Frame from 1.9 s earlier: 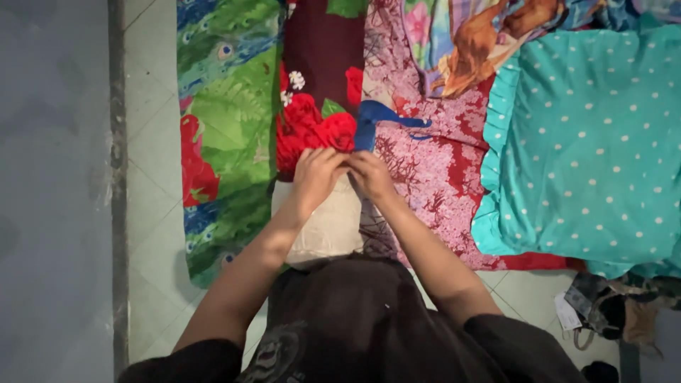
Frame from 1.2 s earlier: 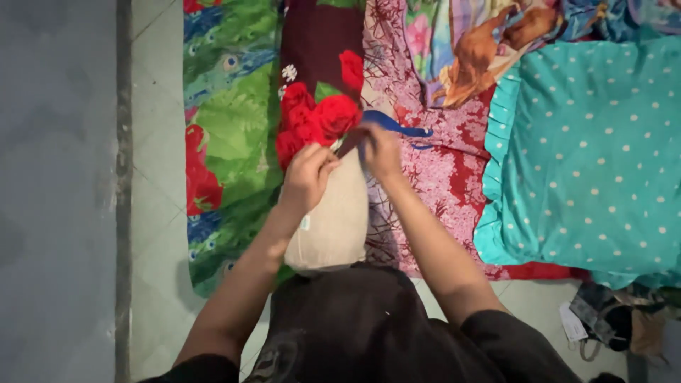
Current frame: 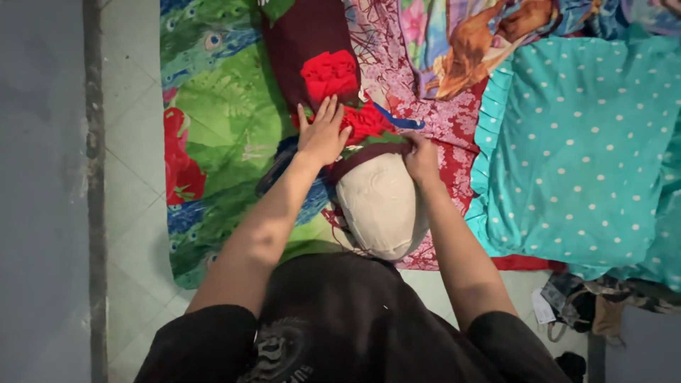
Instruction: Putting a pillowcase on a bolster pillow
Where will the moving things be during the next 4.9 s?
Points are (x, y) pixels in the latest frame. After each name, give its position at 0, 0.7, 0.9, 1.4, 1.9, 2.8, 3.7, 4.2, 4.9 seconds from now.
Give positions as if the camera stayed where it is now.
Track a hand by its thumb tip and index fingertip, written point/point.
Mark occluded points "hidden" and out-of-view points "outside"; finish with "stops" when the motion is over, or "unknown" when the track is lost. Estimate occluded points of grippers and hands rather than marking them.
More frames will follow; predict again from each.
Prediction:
cream bolster pillow: (379, 206) (378, 211) (382, 216) (366, 226) (363, 234) (362, 245) (361, 259) (357, 246) (413, 190)
maroon pillowcase with red roses: (319, 59) (331, 62) (332, 63) (319, 78) (323, 90) (326, 103) (331, 126) (320, 120) (364, 77)
left hand: (349, 129)/(341, 104) (357, 167)/(357, 162) (346, 163)/(347, 160) (328, 184)/(326, 183) (329, 202)/(329, 200) (338, 224)/(328, 223) (333, 260)/(322, 254) (343, 234)/(326, 225) (354, 166)/(349, 173)
right hand: (405, 147)/(403, 134) (407, 158)/(401, 140) (413, 150)/(410, 131) (390, 153)/(392, 152) (389, 187)/(391, 186) (401, 195)/(401, 200) (393, 225)/(394, 233) (392, 222)/(383, 206) (476, 142)/(475, 140)

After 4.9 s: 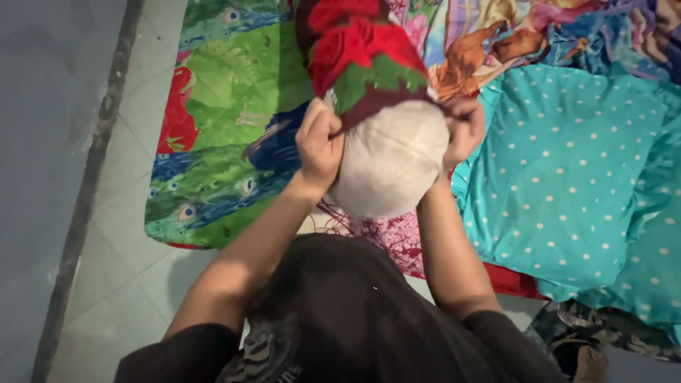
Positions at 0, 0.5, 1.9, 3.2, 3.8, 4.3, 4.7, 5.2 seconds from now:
cream bolster pillow: (389, 160) (330, 142) (326, 204) (343, 193) (348, 197) (338, 203) (341, 206) (339, 214)
maroon pillowcase with red roses: (356, 45) (368, 30) (357, 86) (354, 60) (355, 71) (353, 72) (352, 76) (355, 78)
left hand: (337, 127)/(331, 131) (292, 125)/(287, 112) (321, 187)/(321, 157) (332, 167)/(331, 141) (347, 174)/(344, 152) (333, 167)/(337, 152) (329, 173)/(335, 165) (344, 176)/(343, 173)
right hand: (451, 124)/(450, 123) (357, 100)/(362, 93) (370, 170)/(373, 160) (363, 141)/(366, 125) (375, 166)/(379, 166) (359, 170)/(362, 161) (376, 181)/(380, 171) (366, 197)/(373, 189)

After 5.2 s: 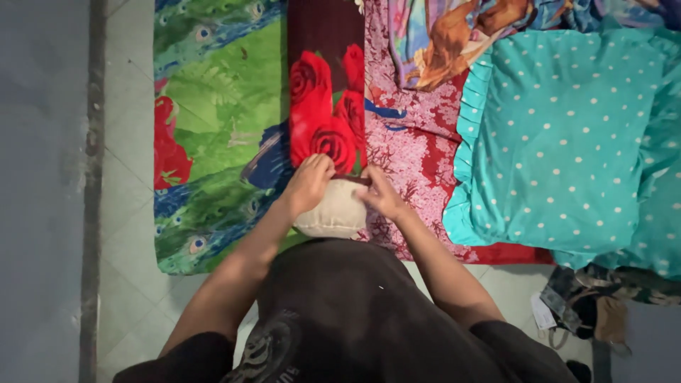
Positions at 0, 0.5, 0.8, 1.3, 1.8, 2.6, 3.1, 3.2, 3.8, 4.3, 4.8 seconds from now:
cream bolster pillow: (334, 211) (327, 213) (321, 220) (330, 219) (324, 218) (317, 178) (287, 192) (285, 190) (292, 199) (212, 191) (111, 159)
maroon pillowcase with red roses: (327, 69) (318, 61) (317, 63) (324, 60) (320, 62) (318, 57) (300, 54) (299, 53) (293, 48) (317, 62) (292, 130)
left hand: (332, 172)/(330, 169) (315, 189)/(320, 179) (304, 195)/(309, 183) (307, 203)/(313, 189) (299, 190)/(300, 186) (282, 141)/(283, 138) (260, 180)/(253, 161) (258, 167)/(252, 147) (301, 136)/(259, 115) (289, 163)/(285, 143) (187, 163)/(205, 134)
right hand: (358, 189)/(365, 180) (348, 187)/(353, 182) (348, 189)/(354, 186) (364, 206)/(365, 192) (351, 224)/(357, 194) (352, 154)/(353, 149) (316, 178)/(318, 171) (317, 176)/(316, 171) (311, 188)/(305, 182) (371, 99)/(367, 103) (351, 133)/(343, 139)

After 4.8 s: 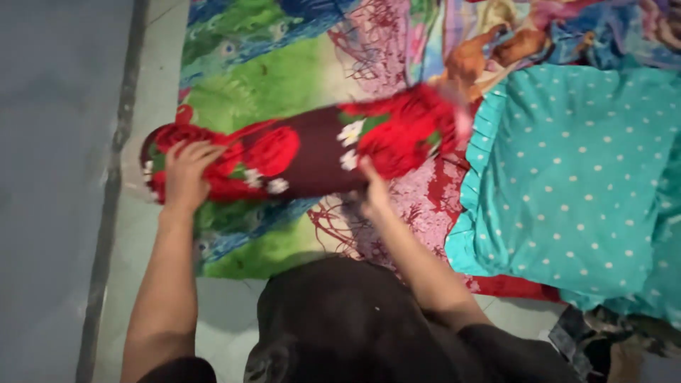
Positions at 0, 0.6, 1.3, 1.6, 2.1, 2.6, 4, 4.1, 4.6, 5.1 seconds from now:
cream bolster pillow: (133, 167) (112, 146) (116, 109) (119, 101) (101, 106) (96, 132) (95, 8) (93, 11) (104, 21) (106, 25)
maroon pillowcase with red roses: (309, 151) (263, 156) (264, 142) (279, 140) (281, 146) (277, 150) (252, 95) (249, 97) (248, 103) (248, 105)
left hand: (204, 175)/(224, 149) (316, 142)/(315, 126) (307, 136)/(307, 134) (295, 140)/(296, 139) (272, 131)/(267, 123) (174, 129)/(160, 128) (375, 137)/(369, 140) (366, 128)/(362, 133) (358, 152)/(360, 113) (383, 181)/(391, 170)
right hand: (366, 158)/(357, 162) (410, 144)/(420, 143) (436, 124)/(433, 118) (475, 119)/(474, 117) (478, 129)/(483, 122) (465, 135)/(465, 133) (376, 165)/(375, 150) (393, 161)/(391, 153) (397, 150)/(398, 127) (388, 166)/(390, 138)

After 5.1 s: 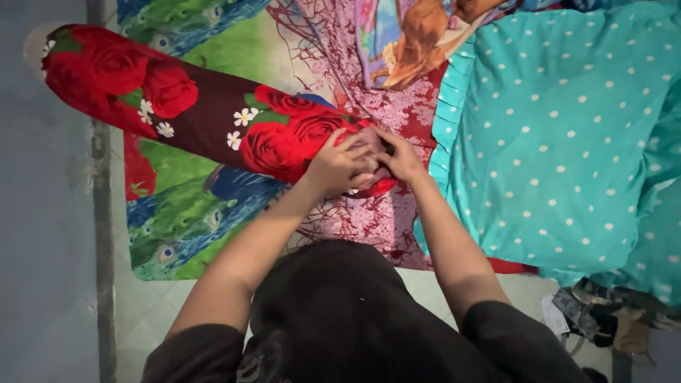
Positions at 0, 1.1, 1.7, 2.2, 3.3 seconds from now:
cream bolster pillow: (34, 49) (36, 44) (362, 152) (382, 130) (336, 148)
maroon pillowcase with red roses: (213, 112) (213, 105) (203, 104) (209, 110) (193, 94)
left hand: (368, 177)/(375, 165) (348, 162)/(346, 134) (258, 107)/(249, 108) (214, 95)/(202, 102) (273, 141)/(255, 115)
right hand: (374, 157)/(373, 127) (364, 158)/(376, 142) (380, 141)/(384, 136) (422, 142)/(425, 139) (354, 142)/(371, 144)

